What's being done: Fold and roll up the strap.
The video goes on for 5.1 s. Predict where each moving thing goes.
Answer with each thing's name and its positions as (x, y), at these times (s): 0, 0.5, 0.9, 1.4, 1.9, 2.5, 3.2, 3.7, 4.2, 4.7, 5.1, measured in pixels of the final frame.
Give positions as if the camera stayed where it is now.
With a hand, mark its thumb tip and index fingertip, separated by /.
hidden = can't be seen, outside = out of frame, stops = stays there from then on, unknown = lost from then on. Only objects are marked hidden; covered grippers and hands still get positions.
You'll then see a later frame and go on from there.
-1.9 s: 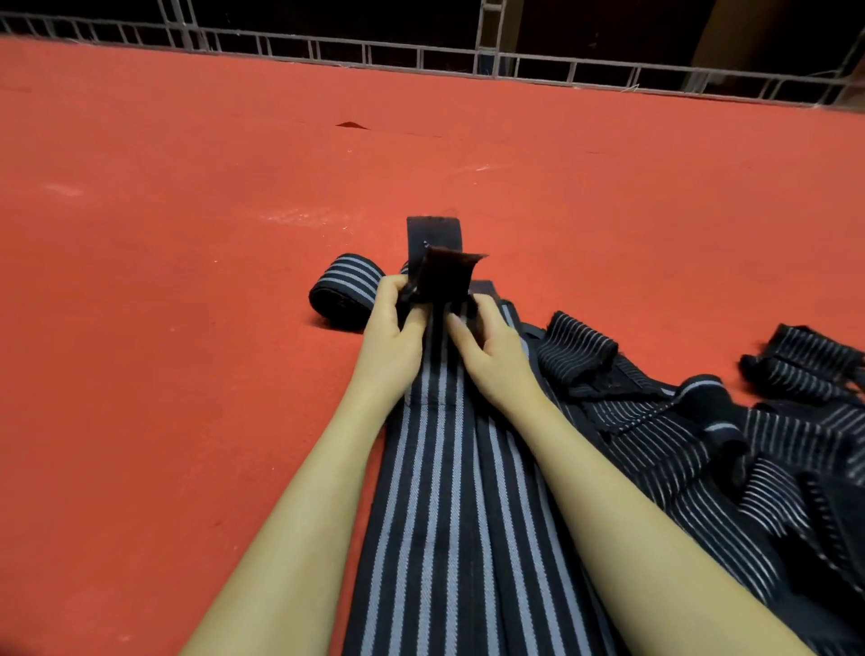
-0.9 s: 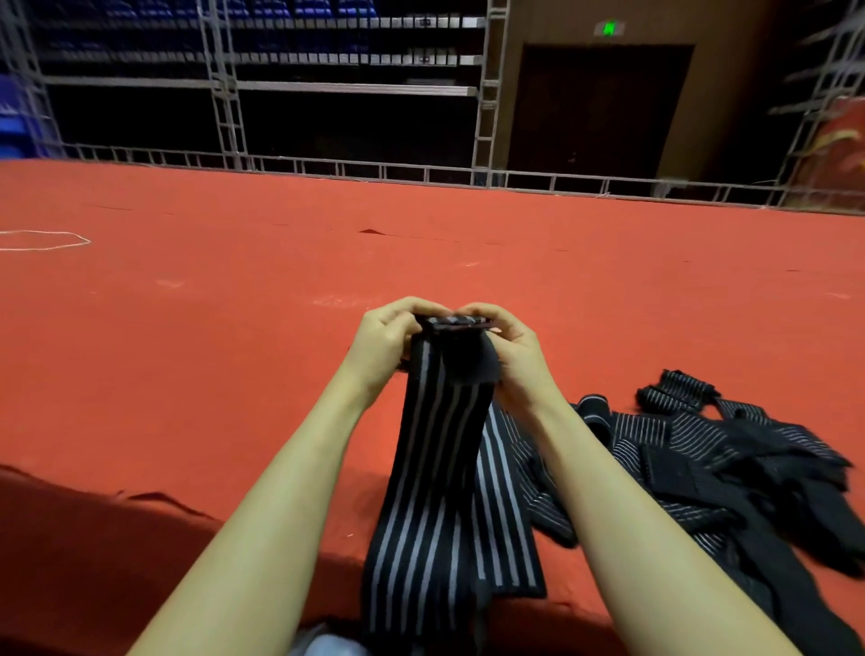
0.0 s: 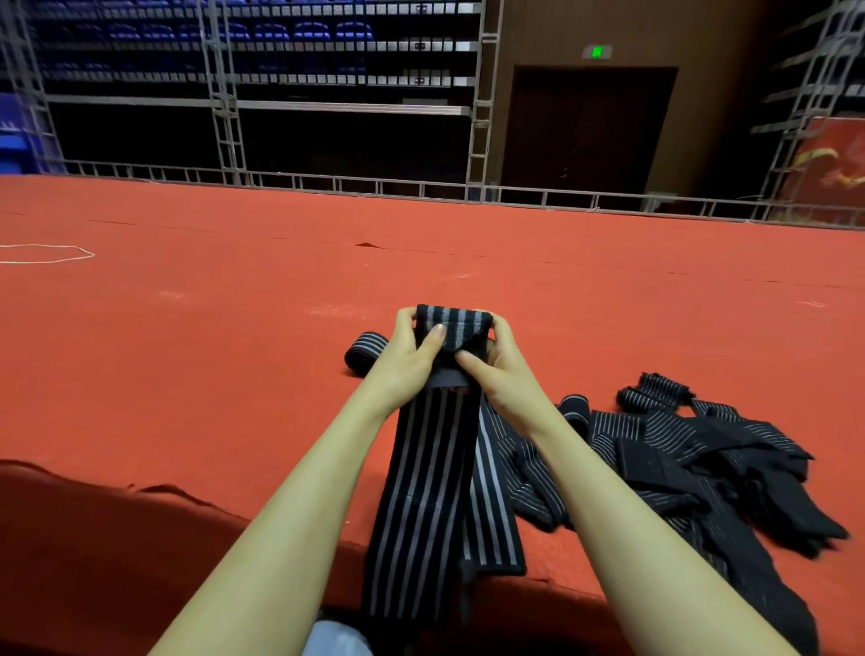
black strap with wide grey stripes: (430, 446) (431, 442) (430, 437) (437, 447) (450, 440) (455, 401) (461, 412) (462, 427) (460, 425) (454, 396) (457, 412)
left hand: (441, 320)/(433, 309) (442, 338)/(438, 303) (437, 330)/(431, 295) (436, 347)/(451, 324) (457, 331)/(450, 334) (455, 290)/(453, 280) (465, 310)/(466, 263) (470, 340)/(482, 309) (469, 332)/(454, 311) (449, 359)/(438, 319) (424, 377)/(448, 359)
right hand: (455, 352)/(461, 320) (452, 353)/(469, 308) (453, 345)/(463, 292) (470, 334)/(460, 320) (477, 360)/(488, 313) (490, 307)/(485, 288) (477, 310)/(497, 278) (501, 300)/(484, 315) (480, 357)/(487, 323) (474, 343)/(464, 347) (473, 360)/(469, 346)

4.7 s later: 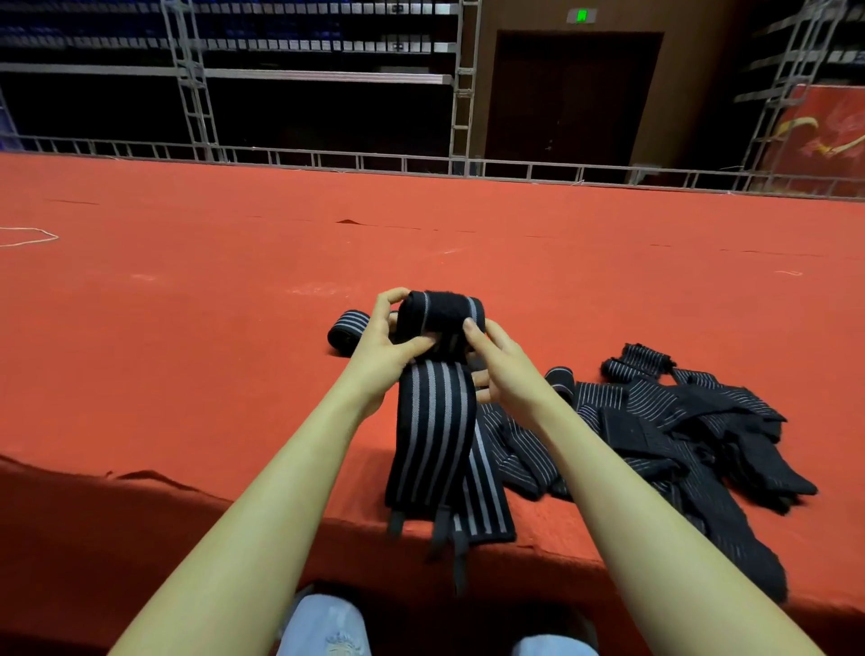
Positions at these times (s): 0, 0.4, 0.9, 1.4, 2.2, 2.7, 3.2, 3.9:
black strap with wide grey stripes: (438, 372) (442, 387) (436, 385) (438, 366) (425, 372) (383, 352) (351, 365) (352, 358)
left hand: (432, 334)/(420, 294) (407, 353)/(431, 334) (437, 341)/(432, 334) (434, 370)/(418, 317) (418, 361)/(400, 339) (362, 341)/(356, 345) (332, 346)/(334, 349) (327, 332)/(335, 327)
right hand: (457, 317)/(448, 322) (457, 335)/(453, 321) (438, 360)/(465, 324) (448, 324)/(441, 317) (435, 360)/(435, 343) (375, 346)/(395, 335) (340, 352)/(360, 345) (387, 351)/(380, 343)

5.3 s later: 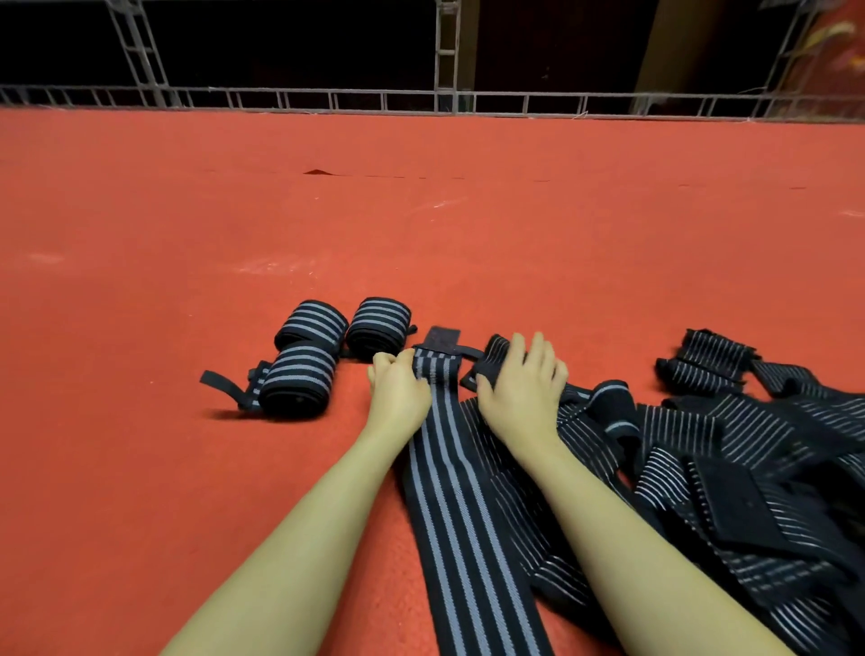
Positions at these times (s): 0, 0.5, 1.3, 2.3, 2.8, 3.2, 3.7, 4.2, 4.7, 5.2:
black strap with wide grey stripes: (462, 514) (471, 557) stops
black strap with wide grey stripes: (614, 413) (617, 415) (601, 387) (557, 323) (522, 319) (525, 321) (487, 473) (512, 459) (493, 510) (495, 526)
black wrap with thin pinstripes: (541, 500) (528, 487) (530, 497) (601, 576) (531, 573) (522, 577) (575, 581) (580, 558) (581, 560) (583, 570)
left hand: (416, 377)/(409, 347) (460, 354)/(463, 345) (481, 353)/(494, 307) (560, 333)/(534, 245) (448, 255)/(451, 238) (460, 335)/(454, 280) (524, 377)/(532, 263) (493, 379)/(509, 339) (495, 381)/(516, 340) (511, 357)/(492, 367)
right hand: (486, 378)/(516, 341) (496, 390)/(486, 395) (502, 356)/(498, 353) (601, 287)/(580, 272) (525, 392)/(533, 347) (535, 366)/(553, 400) (537, 361)/(531, 352) (593, 411)/(588, 413) (581, 409)/(585, 383) (583, 422)/(574, 415)

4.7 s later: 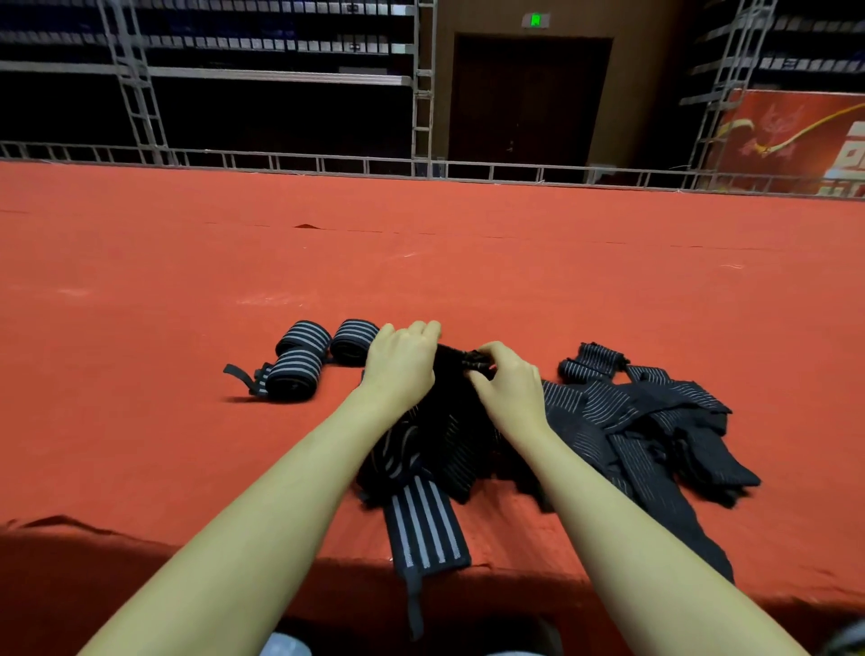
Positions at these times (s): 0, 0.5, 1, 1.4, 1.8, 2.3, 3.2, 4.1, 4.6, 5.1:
black strap with wide grey stripes: (419, 426) (419, 431) (414, 442) (407, 447) (405, 452) (407, 457) (399, 466) (382, 440) (386, 413) (392, 352)
black wrap with thin pinstripes: (462, 440) (460, 438) (465, 446) (468, 445) (468, 450) (470, 451) (471, 460) (475, 472) (484, 462) (484, 462)
left hand: (419, 347)/(433, 326) (427, 332)/(419, 341) (412, 332)/(407, 339) (433, 335)/(441, 324) (431, 337)/(421, 343) (408, 333)/(401, 343) (441, 347)/(437, 339) (403, 287)/(392, 299) (397, 267)/(391, 273) (373, 257)/(385, 241)
right hand: (473, 367)/(476, 353) (472, 372)/(465, 367) (455, 368)/(454, 369) (467, 373)/(464, 368) (459, 379)/(460, 372) (463, 383)/(464, 374) (456, 374)/(466, 377) (404, 375)/(412, 368) (401, 336)/(394, 341) (404, 307)/(408, 296)

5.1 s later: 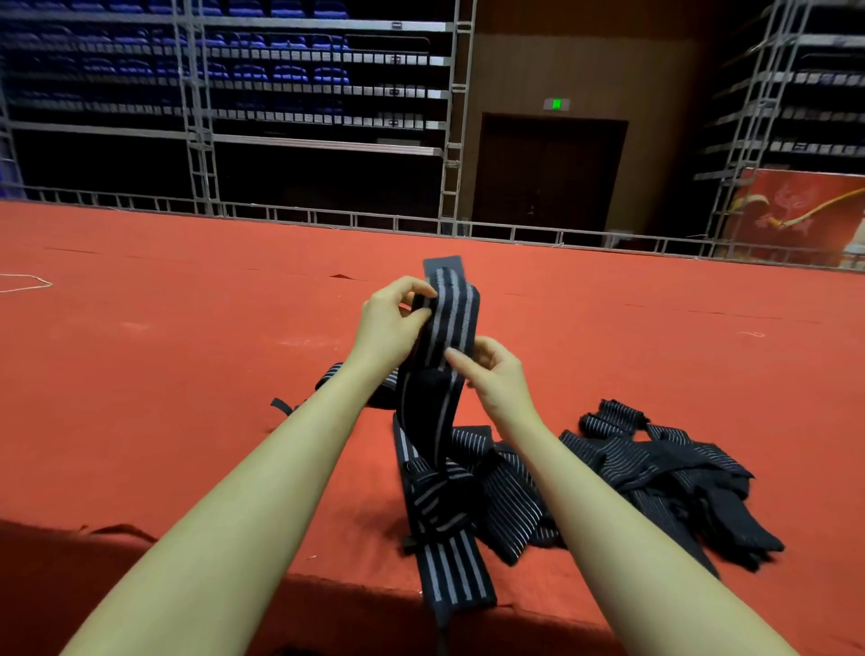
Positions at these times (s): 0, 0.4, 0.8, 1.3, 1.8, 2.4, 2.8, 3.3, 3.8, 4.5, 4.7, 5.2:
black strap with wide grey stripes: (451, 565) (451, 565) (451, 565) (451, 565) (451, 565) (451, 565) (451, 565) (433, 410) (429, 411) (416, 414) stops
black strap with wide grey stripes: (435, 392) (459, 392) (465, 401) (474, 444) (457, 481) (425, 461) (421, 472) (428, 465) (426, 458) (423, 447) stops
left hand: (424, 311)/(436, 298) (425, 300)/(433, 270) (451, 328)/(449, 294) (449, 328)/(447, 291) (420, 364)/(430, 351) (395, 375)/(394, 357) (398, 381)/(401, 369) (408, 384)/(411, 369) (408, 377)/(409, 359) (404, 368)/(407, 361) (402, 374)/(409, 364) (414, 379)/(407, 363)
right hand: (447, 354)/(451, 345) (463, 361)/(468, 349) (477, 328)/(486, 318) (497, 360)/(516, 332) (477, 449)/(482, 424) (446, 386)/(441, 385) (436, 393)/(448, 407) (427, 390)/(429, 384) (435, 374)/(425, 369) (422, 376)/(418, 362) (423, 381)/(415, 367) (420, 383)/(421, 367)

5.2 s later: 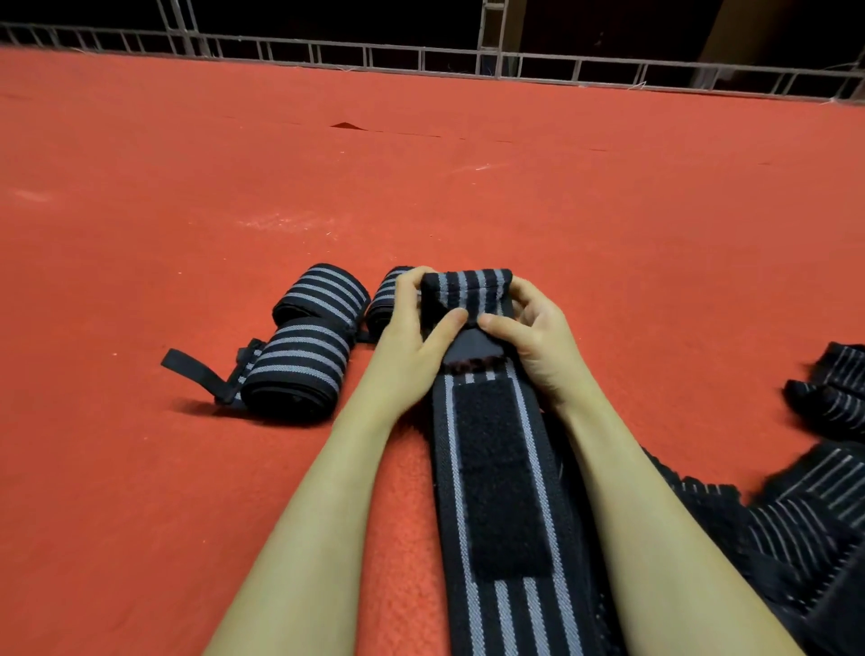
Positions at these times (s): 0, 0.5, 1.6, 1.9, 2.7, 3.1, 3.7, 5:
black strap with wide grey stripes: (487, 433) (489, 430) (484, 415) (480, 407) (479, 382) (473, 365) (479, 330) (461, 295)
black strap with wide grey stripes: (493, 453) (495, 450) (483, 422) (478, 413) (479, 388) (472, 372) (479, 330) (461, 295)
left hand: (463, 311)/(448, 277) (459, 323)/(461, 294) (449, 334)/(468, 287) (469, 296)/(436, 270) (432, 316)/(455, 285) (462, 308)/(438, 266) (458, 302)/(450, 265) (452, 294)/(442, 281)
right hand: (476, 321)/(476, 282) (489, 285)/(478, 297) (500, 306)/(483, 277) (495, 315)/(494, 265) (497, 301)/(492, 268) (486, 292)/(481, 274) (502, 291)/(504, 262) (495, 310)/(507, 287)

